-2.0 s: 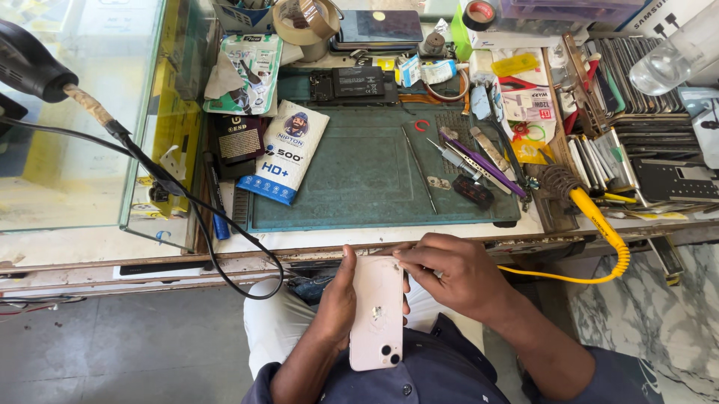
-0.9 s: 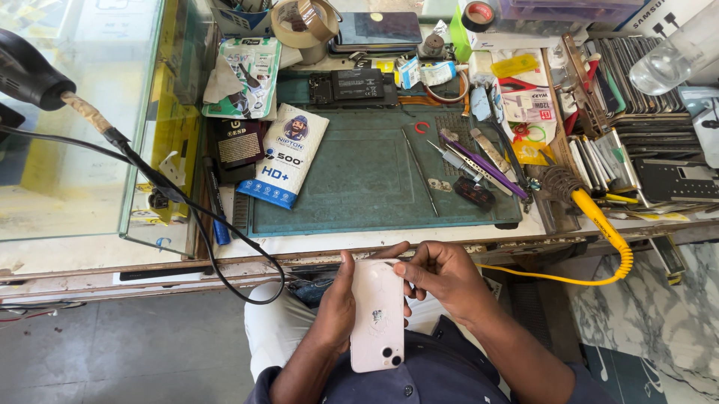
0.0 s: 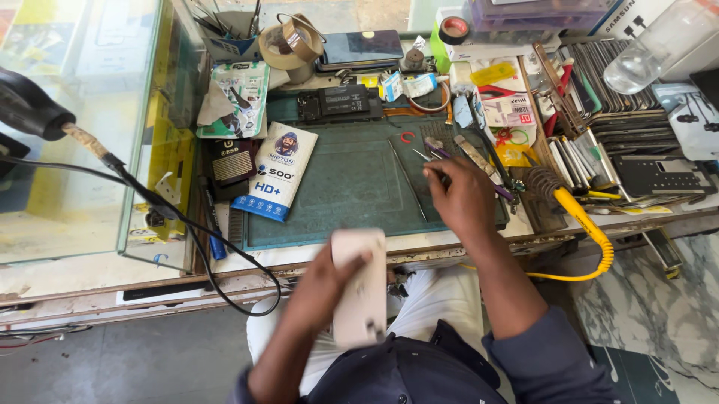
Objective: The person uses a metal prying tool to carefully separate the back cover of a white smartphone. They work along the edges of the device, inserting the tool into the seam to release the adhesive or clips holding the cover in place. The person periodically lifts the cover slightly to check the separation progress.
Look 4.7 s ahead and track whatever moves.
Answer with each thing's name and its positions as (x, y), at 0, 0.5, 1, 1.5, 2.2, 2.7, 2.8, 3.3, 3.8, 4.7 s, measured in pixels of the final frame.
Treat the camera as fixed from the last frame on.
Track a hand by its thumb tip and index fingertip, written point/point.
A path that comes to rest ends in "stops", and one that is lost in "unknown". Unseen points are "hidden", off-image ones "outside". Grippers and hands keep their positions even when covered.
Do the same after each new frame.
white smartphone: (359, 288) (355, 183) (353, 186) (355, 195) stops
thin metal prying tool: (409, 184) (407, 170) (421, 186) (397, 185) (395, 182) (395, 182) (395, 182) (393, 181) (393, 180) (394, 168)
left hand: (365, 254)/(365, 247) (365, 156)/(342, 139) (364, 165)/(342, 139) (371, 177)/(345, 150) (376, 177)/(353, 150) stops
right hand: (426, 172)/(429, 167) (405, 175)/(414, 176) (409, 190)/(407, 175) (395, 190)/(393, 179) (392, 186)/(394, 179) (392, 186)/(390, 176) (391, 186)/(389, 176) (395, 187)/(384, 169) (393, 187)/(380, 168) (397, 178)/(383, 164)

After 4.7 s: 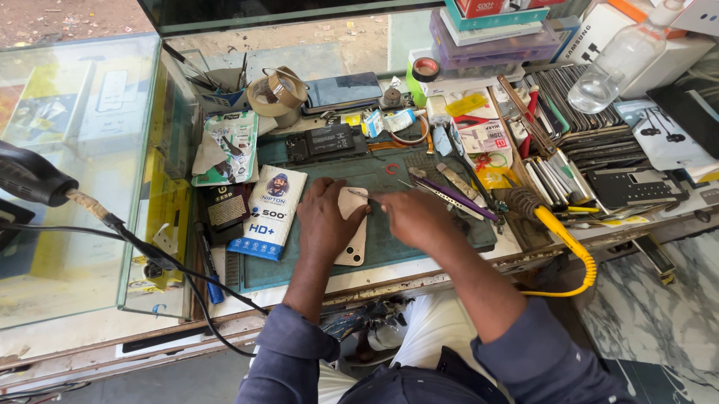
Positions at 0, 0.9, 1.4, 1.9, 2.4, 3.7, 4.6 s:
thin metal prying tool: (383, 200) (381, 214) (382, 208) (384, 213) (384, 213) (414, 185) (396, 211)
right hand: (387, 208)/(372, 196) (390, 228)/(374, 198) (388, 217)/(371, 199) (390, 219)/(376, 200) (392, 224)/(374, 199) (417, 196)/(417, 176) (399, 220)/(386, 204)

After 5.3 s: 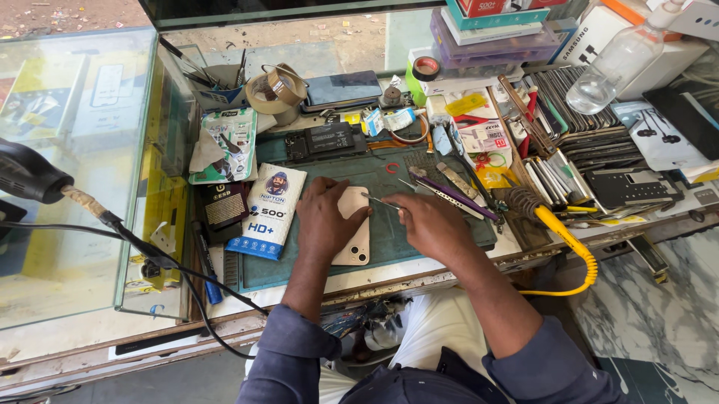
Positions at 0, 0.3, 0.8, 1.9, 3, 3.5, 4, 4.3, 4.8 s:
left hand: (367, 212)/(345, 183) (368, 212)/(347, 183) (373, 207)/(373, 177) (381, 213)/(365, 151) (350, 182)/(336, 140) (369, 215)/(351, 154) (371, 217)/(360, 161) stops
right hand: (400, 215)/(387, 200) (400, 217)/(386, 202) (402, 217)/(388, 200) (394, 208)/(387, 199) (395, 203)/(390, 198) (388, 204)/(384, 201) stops

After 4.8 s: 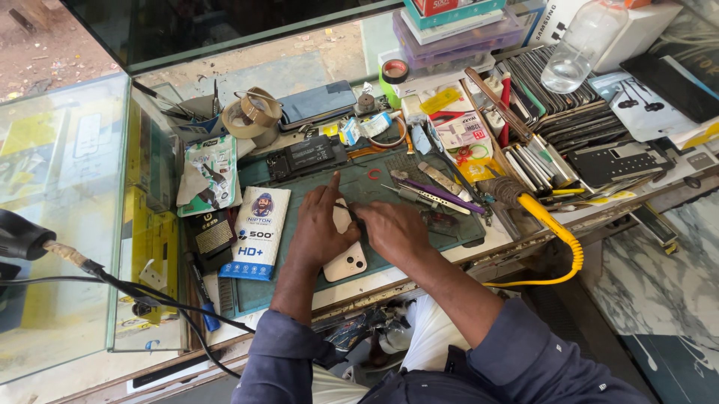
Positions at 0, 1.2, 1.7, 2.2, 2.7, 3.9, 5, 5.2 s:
thin metal prying tool: (370, 215) (370, 206) (349, 183) (349, 188) (348, 188) (312, 216) (377, 169) (394, 161)
left hand: (352, 227)/(335, 171) (297, 219)/(304, 181) (304, 241)/(292, 215) (302, 223)/(296, 216) (299, 219)/(294, 223) (285, 246)/(281, 247) (362, 239)/(333, 209) (387, 244)/(372, 224)
right hand: (367, 217)/(357, 210) (359, 208)/(363, 197) (339, 195)/(349, 195) (343, 193)/(353, 200) (340, 195)/(350, 199) (305, 234)/(319, 228) (374, 162)/(360, 156) (390, 160)/(379, 152)

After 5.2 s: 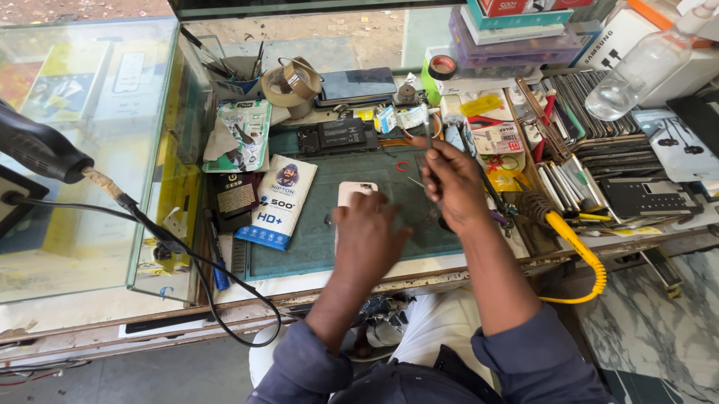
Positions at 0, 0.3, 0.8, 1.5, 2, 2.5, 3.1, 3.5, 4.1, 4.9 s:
thin metal prying tool: (431, 156) (457, 160) (422, 189) (400, 203) (396, 209) (403, 212) stops
left hand: (410, 237)/(397, 215) (468, 271)/(436, 215) (393, 227)/(356, 185) (377, 227)/(342, 183) (385, 214)/(357, 166) (384, 211)/(375, 178) (383, 208)/(376, 179) (385, 209)/(372, 174) (386, 209)/(376, 177) (386, 208)/(381, 181)
right hand: (429, 155)/(418, 144) (455, 166)/(445, 155) (419, 199)/(415, 184) (399, 207)/(391, 197) (397, 210)/(391, 200) (401, 215)/(391, 198) (405, 216)/(391, 193) (407, 216)/(395, 198) (406, 216)/(393, 191) (408, 223)/(397, 194)

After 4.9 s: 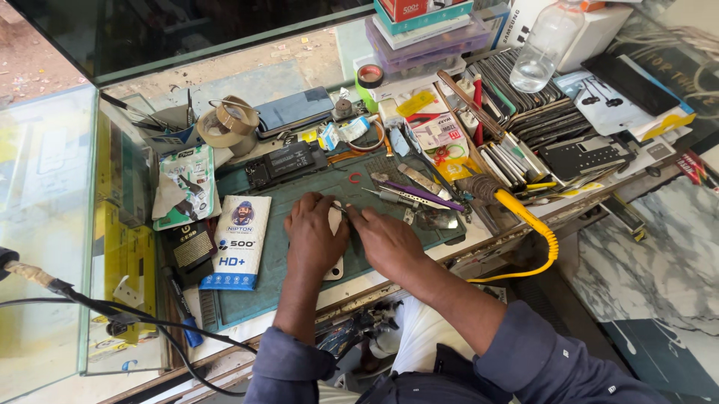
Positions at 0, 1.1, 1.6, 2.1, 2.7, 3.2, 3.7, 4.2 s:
white smartphone: (326, 240) (337, 240) (338, 239) (349, 246) stops
thin metal prying tool: (362, 222) (377, 228) (377, 227) (396, 246) (395, 255) stops
left hand: (344, 223)/(333, 197) (355, 230)/(351, 199) (355, 228)/(351, 198) (370, 247)/(379, 210) (376, 246)/(383, 214) stops
right hand: (369, 233)/(352, 206) (381, 239)/(369, 211) (390, 238)/(368, 206) (396, 256)/(387, 220) (400, 282)/(395, 234) (400, 285)/(395, 233) (400, 277)/(394, 237) (392, 279)/(394, 234)

